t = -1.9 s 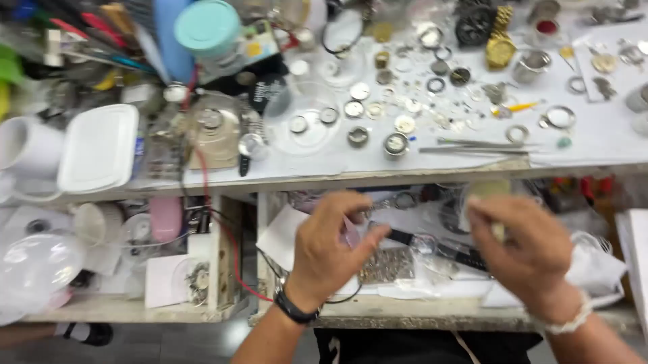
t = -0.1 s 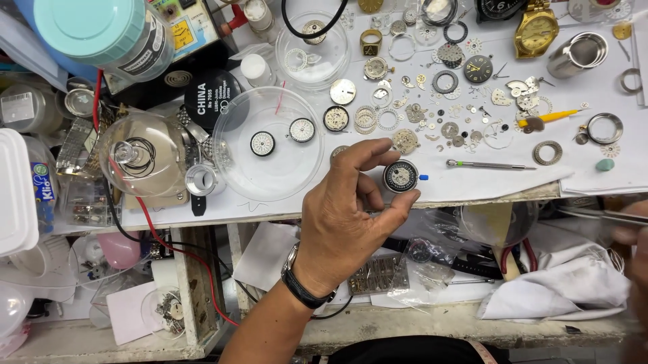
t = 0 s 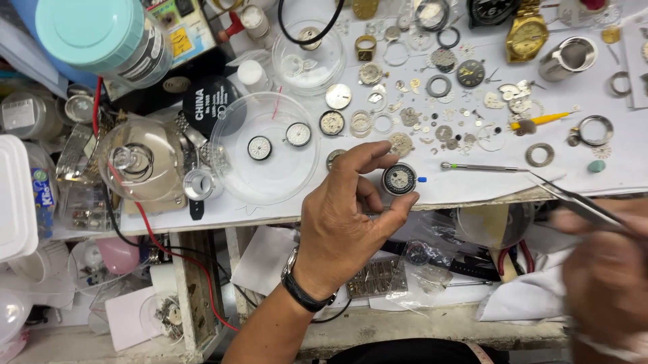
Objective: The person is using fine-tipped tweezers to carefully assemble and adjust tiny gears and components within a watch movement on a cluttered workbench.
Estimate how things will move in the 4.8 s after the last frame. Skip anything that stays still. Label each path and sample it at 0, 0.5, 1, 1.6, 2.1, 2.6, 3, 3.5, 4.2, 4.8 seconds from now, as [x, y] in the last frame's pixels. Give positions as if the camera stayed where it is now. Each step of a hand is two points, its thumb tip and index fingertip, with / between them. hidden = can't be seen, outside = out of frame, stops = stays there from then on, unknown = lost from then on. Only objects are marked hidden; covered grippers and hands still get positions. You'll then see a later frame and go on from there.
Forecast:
metal tweezers: [592, 209] [534, 224] [556, 214] [564, 206] [542, 185] [532, 181] [531, 179] [537, 181] [549, 179] outside
green-collared precision screwdriver: [484, 168] [484, 168] [484, 168] [484, 168] [484, 168] [475, 175] [475, 177] [478, 182] [486, 179] outside
watch movement with blue stem in holder: [399, 179] [418, 179] [424, 175] [432, 174] [428, 175] [428, 173] [428, 174] [428, 176] stops
left hand: [409, 196]/[381, 149] [427, 199]/[396, 145] [423, 198]/[399, 144] [431, 201]/[403, 142] [423, 198]/[402, 144] [428, 201]/[401, 143] [427, 202]/[401, 143] [429, 202]/[403, 144] [426, 201]/[404, 145] [422, 203]/[396, 143]
right hand: [609, 222]/[564, 210] [504, 204]/[518, 186] [525, 187]/[534, 181] [531, 187]/[549, 182] [518, 163]/[524, 162] [514, 160]/[519, 159] [512, 159]/[517, 158] [516, 159]/[521, 157] [510, 192]/[511, 168] outside

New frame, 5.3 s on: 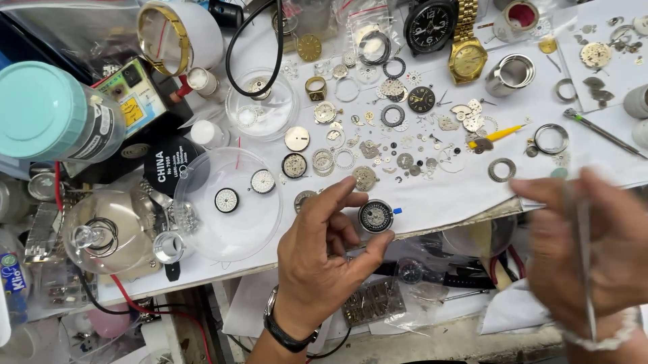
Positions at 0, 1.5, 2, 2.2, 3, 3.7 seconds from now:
metal tweezers: [585, 258] [477, 192] [450, 198] [446, 195] [484, 217] [601, 232]
watch movement with blue stem in holder: [376, 215] [377, 215] [378, 214] [378, 214] [378, 217] [358, 218]
left hand: [386, 232]/[347, 184] [389, 231]/[356, 219] [392, 232]/[358, 219] [392, 231]/[359, 221] [393, 234]/[359, 222] [371, 232]/[337, 219]
right hand: [538, 208]/[547, 174] [449, 174]/[456, 168] [437, 193]/[437, 179] [437, 188]/[432, 176] [467, 203]/[478, 192] [565, 205]/[589, 186]

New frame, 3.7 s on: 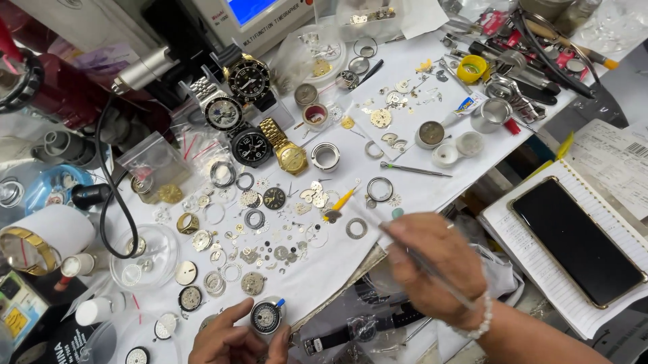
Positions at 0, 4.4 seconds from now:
metal tweezers: [420, 261] [446, 136]
right hand: [393, 247]/[395, 230] [432, 125]/[433, 123]

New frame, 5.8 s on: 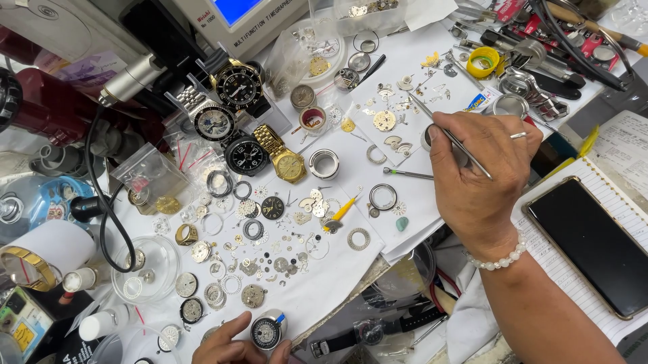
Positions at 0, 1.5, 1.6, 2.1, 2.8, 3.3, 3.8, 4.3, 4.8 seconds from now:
metal tweezers: [450, 136] [363, 308] [325, 338] [334, 343] [330, 339] [332, 336] [334, 337] [340, 329] [412, 291]
watch movement with blue stem in holder: [266, 333] [247, 315] [221, 348] [224, 352] [227, 345] stops
left hand: [288, 337]/[241, 346] [276, 321]/[230, 310] [251, 348]/[197, 347] [250, 357]/[196, 352] [252, 350]/[198, 347] [251, 352]/[197, 350] [250, 353]/[198, 349] [251, 358]/[195, 347] [248, 358]/[199, 342]
right hand: [438, 123]/[436, 122] [342, 316]/[339, 311] [305, 351]/[301, 352] [307, 358]/[305, 360] [306, 359]/[305, 357] [309, 357]/[307, 355] [309, 354]/[309, 353] [315, 347]/[312, 341] [387, 324]/[391, 288]

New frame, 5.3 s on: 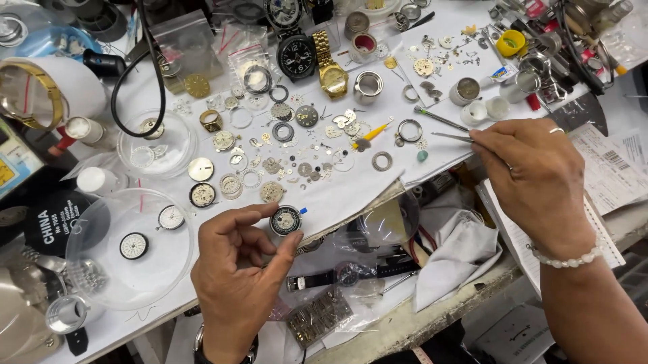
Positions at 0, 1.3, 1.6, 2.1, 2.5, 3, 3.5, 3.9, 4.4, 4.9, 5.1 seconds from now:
metal tweezers: [481, 140] [466, 140] stops
purple-collared precision screwdriver: hidden hidden hidden hidden hidden hidden [315, 213] [293, 216] [290, 222] stops
watch movement with blue stem in holder: [286, 219] [287, 216] [289, 217] [290, 217] [292, 216] [281, 220] [277, 222] stops
left hand: [298, 236]/[258, 212] [297, 229]/[271, 223] [298, 225]/[272, 221] [300, 226]/[274, 223] [299, 222]/[275, 220] [293, 231]/[272, 219] [290, 232]/[269, 228] stops
right hand: [479, 143]/[474, 134] [457, 117]/[460, 113] [457, 167]/[459, 164] [520, 169]/[516, 166] [407, 258]/[423, 264] [404, 268]/[409, 265] [321, 219]/[325, 197] [293, 217]/[288, 197] [289, 219]/[284, 209] stops

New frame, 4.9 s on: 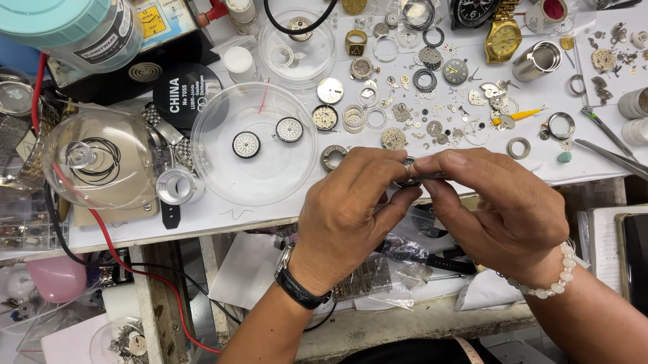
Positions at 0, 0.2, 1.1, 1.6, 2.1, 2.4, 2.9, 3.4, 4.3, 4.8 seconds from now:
metal tweezers: [614, 159] [614, 159] [614, 159] [621, 153] [566, 210] [531, 246] [490, 230] [489, 230] [484, 231] [558, 226]
purple-collared precision screwdriver: [435, 177] [435, 176] [602, 172] [599, 155] stops
left hand: [414, 184]/[407, 168] [414, 185]/[407, 171] [418, 190]/[406, 162] [419, 191]/[408, 165] [420, 194]/[402, 156] [416, 191]/[399, 154] [418, 191]/[397, 152] [418, 191]/[399, 151] [415, 191]/[397, 150] [421, 197]/[398, 152]
right hand: [428, 176]/[450, 163] [429, 175]/[458, 160] [593, 165]/[600, 154] [618, 151]/[627, 145] [557, 188]/[549, 188] [482, 228]/[500, 210] [459, 216]/[468, 204] [460, 214]/[469, 209] [459, 219]/[464, 210] [552, 232]/[530, 205]

